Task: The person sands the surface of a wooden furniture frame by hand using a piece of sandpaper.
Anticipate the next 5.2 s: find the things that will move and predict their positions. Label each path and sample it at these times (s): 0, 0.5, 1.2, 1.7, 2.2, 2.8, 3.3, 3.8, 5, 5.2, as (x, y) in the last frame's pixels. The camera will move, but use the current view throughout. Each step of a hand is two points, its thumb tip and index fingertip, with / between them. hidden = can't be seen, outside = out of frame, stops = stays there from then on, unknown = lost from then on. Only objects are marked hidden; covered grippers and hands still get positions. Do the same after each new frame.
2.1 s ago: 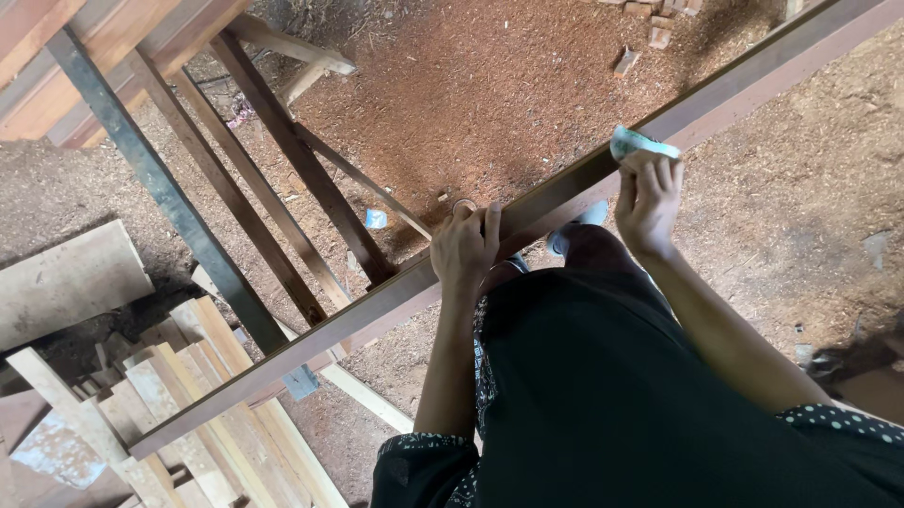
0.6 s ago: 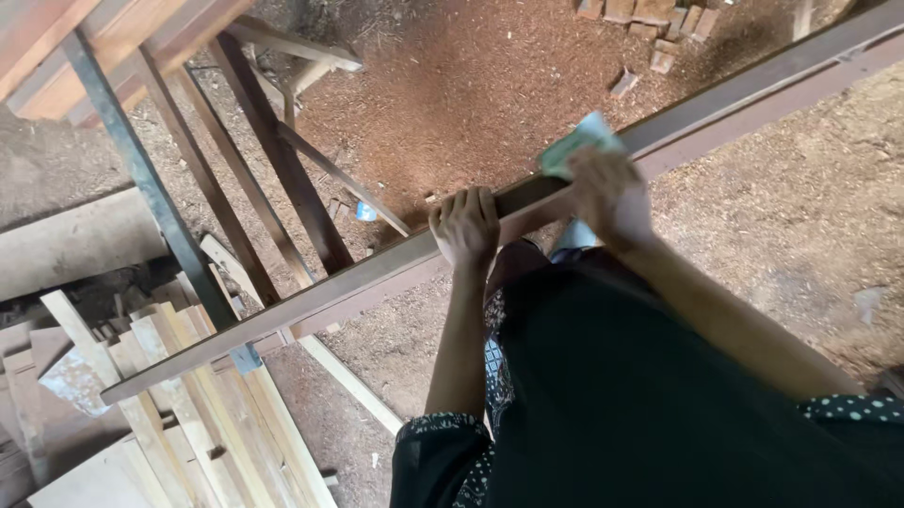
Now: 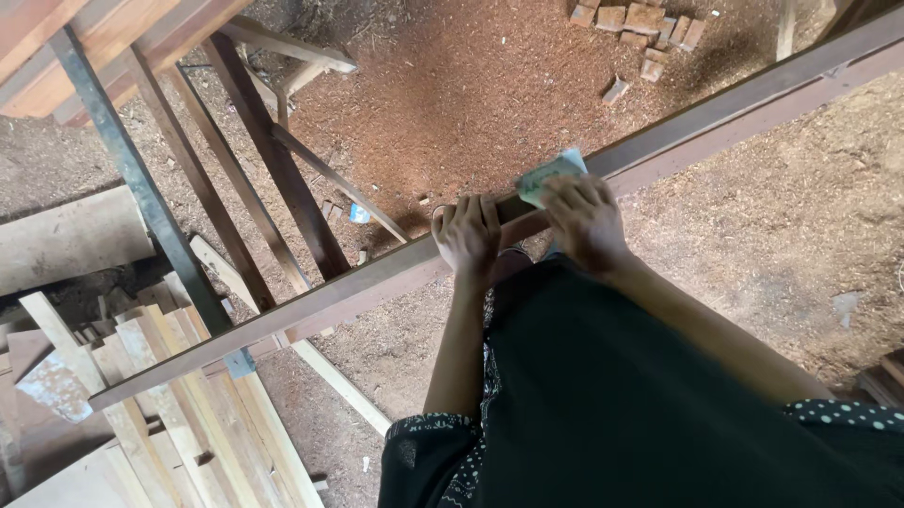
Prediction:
light green sandpaper: (552, 179) (610, 140) (575, 158) (577, 143) (542, 187) (565, 166) (550, 174) (583, 152) (551, 173) (589, 151)
right hand: (557, 204)/(552, 199) (593, 166)/(588, 170) (577, 183)/(581, 174) (566, 177)/(562, 171) (557, 206)/(553, 201) (557, 196)/(547, 193) (547, 193)/(544, 185) (564, 174)/(574, 175) (554, 207)/(555, 206) (582, 190)/(583, 187)

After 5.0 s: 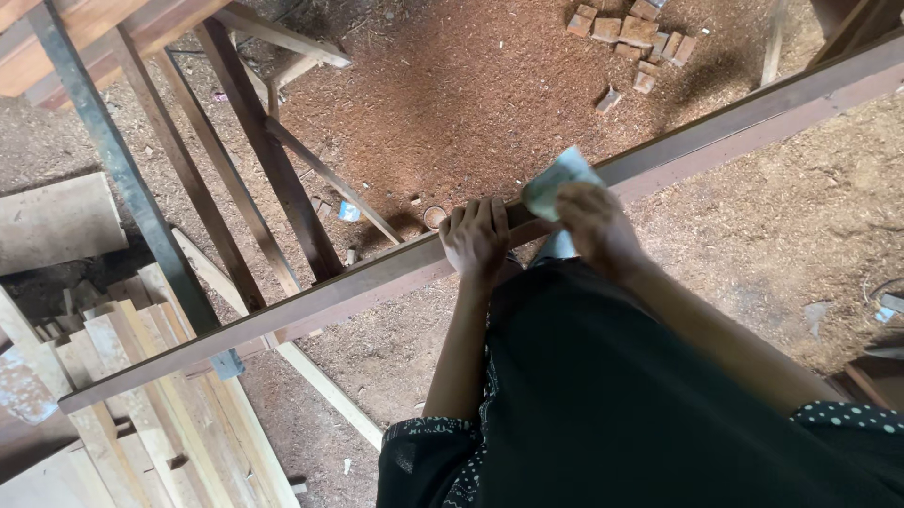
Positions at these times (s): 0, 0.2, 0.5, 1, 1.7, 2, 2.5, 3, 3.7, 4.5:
light green sandpaper: (562, 183) (601, 164) (604, 164) (570, 189) (563, 186) (632, 163) (574, 187) (721, 123) (688, 133) (723, 121)
left hand: (498, 203)/(493, 208) (498, 204)/(493, 212) (498, 204)/(493, 213) (500, 204)/(495, 210) (496, 205)/(492, 208) (501, 206)/(494, 208) (525, 214)/(497, 198) (570, 187)/(544, 183) (584, 183)/(556, 177) (587, 168)/(571, 172)
right hand: (563, 218)/(565, 217) (592, 202)/(593, 199) (596, 196)/(594, 193) (563, 221)/(566, 223) (564, 215)/(554, 213) (616, 186)/(621, 187) (587, 212)/(565, 210) (697, 148)/(681, 147) (672, 163)/(659, 160) (697, 147)/(690, 144)

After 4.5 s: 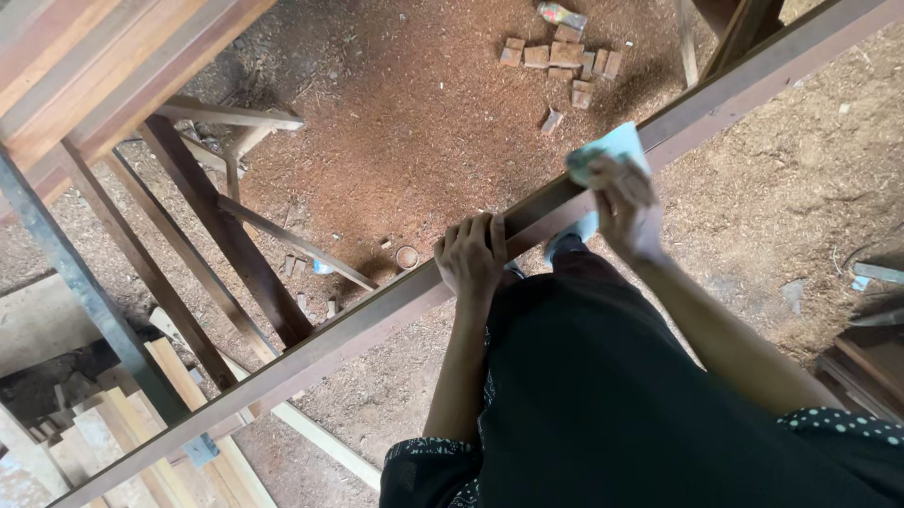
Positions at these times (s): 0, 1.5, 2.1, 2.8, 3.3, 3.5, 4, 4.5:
light green sandpaper: (607, 155) (693, 97) (651, 119) (680, 108) (717, 81) (693, 93) (682, 104) (697, 90)
left hand: (495, 216)/(487, 218) (535, 206)/(499, 195) (570, 159)/(546, 173) (565, 164)/(545, 187) stops
right hand: (591, 182)/(583, 180) (667, 129)/(672, 117) (654, 160)/(648, 152) (681, 136)/(669, 142) (706, 104)/(697, 101) (689, 115)/(678, 114) (675, 130)/(663, 117) (690, 114)/(683, 112)

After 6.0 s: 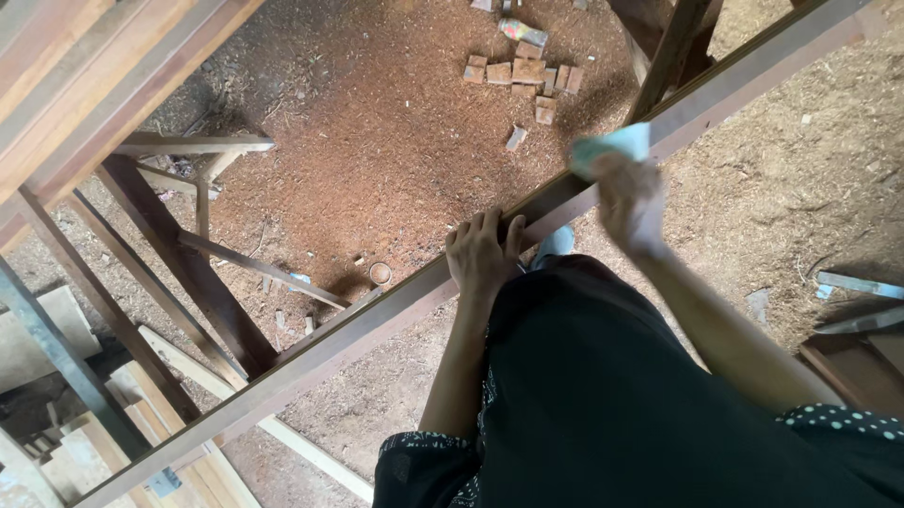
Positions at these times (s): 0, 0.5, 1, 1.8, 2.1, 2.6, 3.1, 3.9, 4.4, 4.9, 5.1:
light green sandpaper: (612, 150) (551, 179) (610, 139) (595, 145) (606, 128) (544, 174) (557, 172) (628, 125) (560, 175) (581, 157) (555, 170)
left hand: (515, 216)/(497, 211) (494, 212)/(493, 213) (505, 221)/(496, 207) (496, 215)/(496, 218) (496, 214)/(496, 216) (497, 214)/(493, 215) (496, 212)/(494, 218) (507, 213)/(494, 210) (512, 216)/(497, 213) (501, 210)/(497, 217) (503, 208)/(499, 213)
right hand: (605, 164)/(584, 165) (557, 200)/(547, 196) (593, 170)/(581, 163) (586, 163)/(575, 159) (589, 154)/(582, 151) (564, 189)/(546, 191) (566, 193)/(554, 189) (621, 154)/(619, 149) (570, 205)/(566, 211) (590, 182)/(579, 188) (558, 195)/(551, 201)

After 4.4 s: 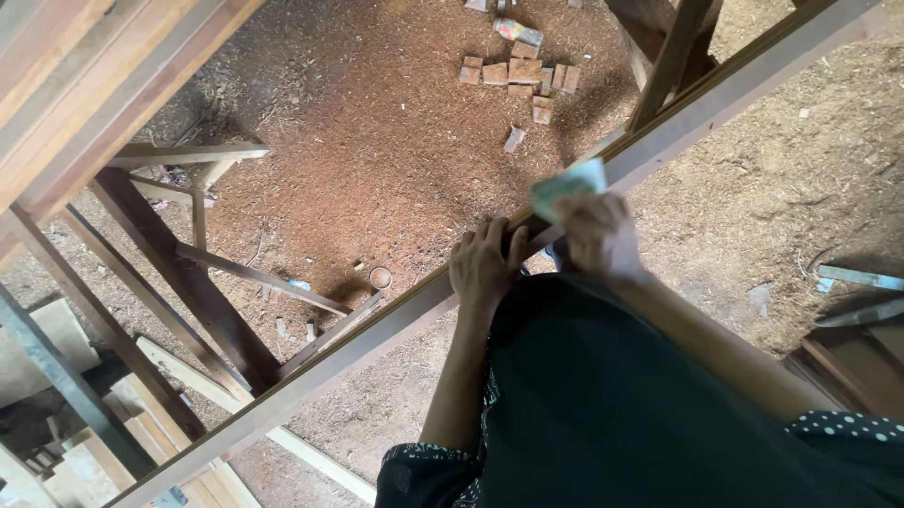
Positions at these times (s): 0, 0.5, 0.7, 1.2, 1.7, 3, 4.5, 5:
light green sandpaper: (568, 188) (589, 169) (562, 183) (597, 164) (619, 145) (600, 184) (734, 96) (795, 41)
left hand: (521, 230)/(504, 226) (509, 225)/(504, 230) (511, 222)/(506, 226) (519, 207)/(503, 209) (524, 206)/(513, 209) (536, 219)/(516, 215) (589, 149)/(571, 180) (619, 162)/(579, 169)
right hand: (578, 218)/(574, 224) (598, 194)/(587, 200) (567, 208)/(560, 214) (602, 188)/(591, 185) (613, 174)/(611, 172) (603, 216)/(596, 211) (749, 120)/(730, 118) (808, 69)/(785, 75)

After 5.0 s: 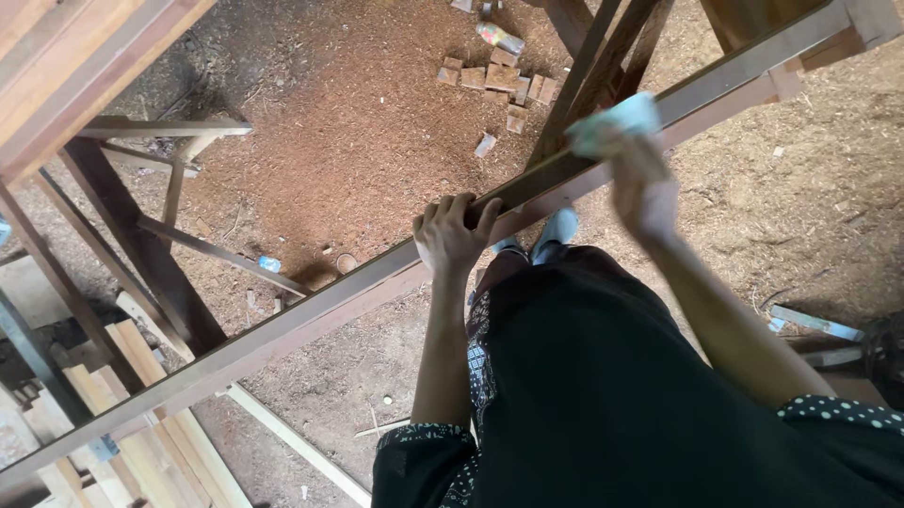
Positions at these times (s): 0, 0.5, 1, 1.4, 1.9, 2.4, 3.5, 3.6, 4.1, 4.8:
light green sandpaper: (614, 126) (652, 105) (642, 115) (719, 78) (736, 68) (735, 69) outside outside outside outside
left hand: (497, 204)/(470, 204) (484, 194)/(471, 202) (490, 200)/(471, 205) (521, 182)/(501, 172) (536, 154)/(520, 186) (537, 146)/(523, 180) (724, 88)/(680, 65) (738, 71)/(691, 59) (816, 34)/(762, 24) outside
right hand: (627, 153)/(604, 156) (643, 118)/(636, 114) (634, 133)/(617, 125) (700, 91)/(697, 81) (740, 94)/(724, 84) (748, 93)/(738, 90) outside (866, 1)/outside outside outside

